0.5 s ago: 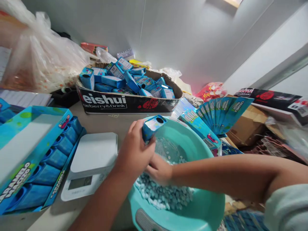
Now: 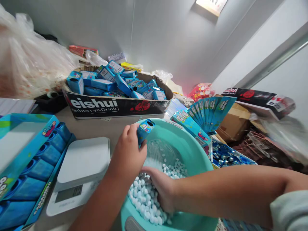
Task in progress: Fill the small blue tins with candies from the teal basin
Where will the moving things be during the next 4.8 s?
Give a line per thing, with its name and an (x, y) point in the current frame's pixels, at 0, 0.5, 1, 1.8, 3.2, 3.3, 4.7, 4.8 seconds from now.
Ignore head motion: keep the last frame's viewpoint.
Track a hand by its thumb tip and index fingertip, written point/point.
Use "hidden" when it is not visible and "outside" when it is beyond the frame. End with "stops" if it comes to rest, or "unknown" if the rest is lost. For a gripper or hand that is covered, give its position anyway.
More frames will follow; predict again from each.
small blue candy tin: (145, 131) (147, 130) (156, 149) (157, 149) (154, 141) (152, 139) (151, 137) (149, 133)
handful of pale blue candies: hidden (173, 166) (182, 127) (175, 131) hidden hidden hidden hidden
left hand: (142, 139)/(141, 127) (144, 140)/(142, 126) (154, 155)/(157, 146) (154, 155)/(156, 142) (160, 149)/(151, 134) (158, 147)/(148, 133) (158, 145)/(149, 129) (155, 141)/(146, 126)

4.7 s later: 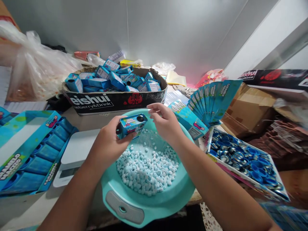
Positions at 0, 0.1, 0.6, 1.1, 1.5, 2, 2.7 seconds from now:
small blue candy tin: (132, 126) (128, 122) (122, 121) (119, 124) (111, 126) (92, 142) (110, 145)
left hand: (137, 132)/(130, 119) (134, 129)/(127, 116) (127, 126)/(119, 114) (125, 130)/(113, 119) (118, 133)/(103, 123) (107, 150)/(78, 136) (117, 152)/(96, 139)
right hand: (150, 112)/(145, 110) (150, 117)/(144, 116) (143, 135)/(142, 132) (183, 142)/(181, 130) (189, 143)/(185, 131) (192, 148)/(192, 131) (204, 163)/(210, 140)

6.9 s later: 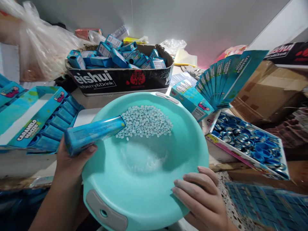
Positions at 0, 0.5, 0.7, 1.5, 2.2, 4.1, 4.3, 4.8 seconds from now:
small blue candy tin: (94, 133) (95, 148) (95, 152) (88, 172) (93, 131) (106, 123) (112, 120) (124, 89)
teal plastic basin: (145, 160) (146, 161) (146, 161) (144, 165) (146, 151) (142, 136) (145, 134) (145, 135)
left hand: (99, 143)/(83, 134) (97, 161)/(80, 147) (97, 165)/(79, 151) (87, 186)/(70, 176) (96, 144)/(81, 138) (108, 129)/(98, 125) (114, 129)/(104, 125) (128, 93)/(118, 88)
right hand: (184, 192)/(173, 191) (188, 209)/(174, 199) (190, 212)/(175, 203) (182, 225)/(173, 217) (182, 206)/(171, 202) (173, 159)/(166, 156) (177, 155)/(170, 151) (150, 136)/(154, 122)

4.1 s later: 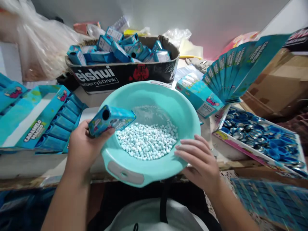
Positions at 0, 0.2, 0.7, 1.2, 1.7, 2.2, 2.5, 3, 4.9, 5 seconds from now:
small blue candy tin: (111, 120) (116, 117) (129, 84) (131, 90) (134, 92) (145, 107) (144, 105) (143, 101) (122, 79) (125, 81)
handful of pale blue candies: hidden hidden hidden hidden (137, 124) (155, 83) (155, 81) (151, 86) (158, 88) (160, 86)
left hand: (113, 127)/(102, 123) (119, 126)/(109, 122) (134, 88)/(122, 82) (135, 94)/(126, 89) (136, 99)/(129, 91) (142, 115)/(139, 109) (142, 111)/(139, 106) (142, 107)/(139, 101) (125, 82)/(117, 80) (127, 85)/(120, 82)
right hand: (182, 158)/(175, 154) (187, 153)/(179, 149) (157, 133)/(160, 118) (132, 148)/(141, 135) (131, 132)/(133, 133) (155, 62)/(153, 71) (157, 63)/(156, 74) (158, 60)/(154, 77) (166, 68)/(158, 74) (169, 65)/(161, 71)

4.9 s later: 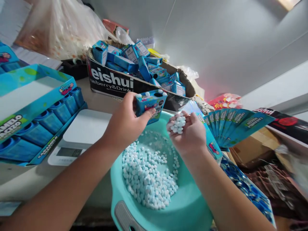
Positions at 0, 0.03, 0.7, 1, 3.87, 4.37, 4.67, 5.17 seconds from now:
small blue candy tin: (151, 105) (152, 107) (162, 131) (162, 128) hidden hidden hidden (167, 129)
handful of pale blue candies: (178, 124) (181, 123) (187, 124) (180, 122) hidden hidden hidden hidden
left hand: (154, 110)/(144, 103) (155, 113)/(146, 105) (164, 138)/(161, 128) (164, 132)/(159, 122) unknown
right hand: (191, 109)/(185, 113) (196, 108)/(190, 113) (210, 97)/(197, 114) (209, 100)/(188, 109) unknown

